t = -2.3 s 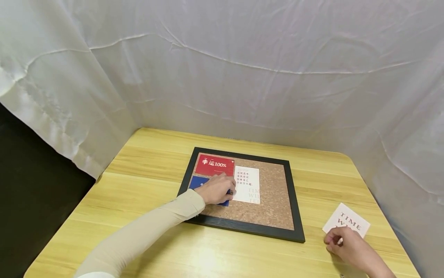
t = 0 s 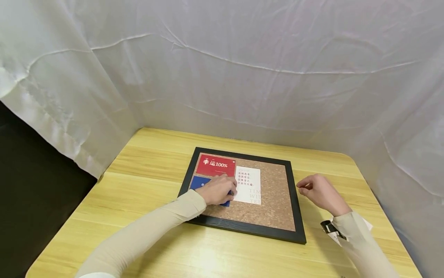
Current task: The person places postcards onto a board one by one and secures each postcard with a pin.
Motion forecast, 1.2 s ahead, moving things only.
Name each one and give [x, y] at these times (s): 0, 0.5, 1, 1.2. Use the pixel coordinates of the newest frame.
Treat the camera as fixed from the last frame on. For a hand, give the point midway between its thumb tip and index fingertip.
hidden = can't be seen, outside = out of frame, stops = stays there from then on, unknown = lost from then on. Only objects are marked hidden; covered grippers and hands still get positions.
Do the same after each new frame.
small metal thumbtack: [298, 187] [289, 175] [277, 168] [273, 167]
right hand: [299, 189] [290, 177] [278, 169] [274, 168]

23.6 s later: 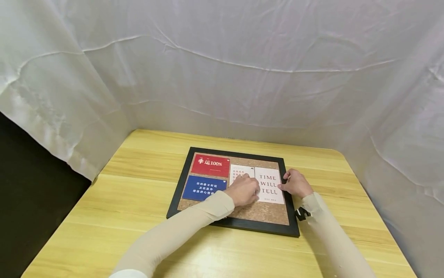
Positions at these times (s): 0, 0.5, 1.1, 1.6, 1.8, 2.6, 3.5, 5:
small metal thumbtack: hidden hidden [336, 268] [336, 268] [336, 268] hidden [326, 263] [320, 220]
right hand: [283, 183] [284, 183] [300, 190] [317, 213] [323, 223] [329, 258] [330, 261] [320, 223]

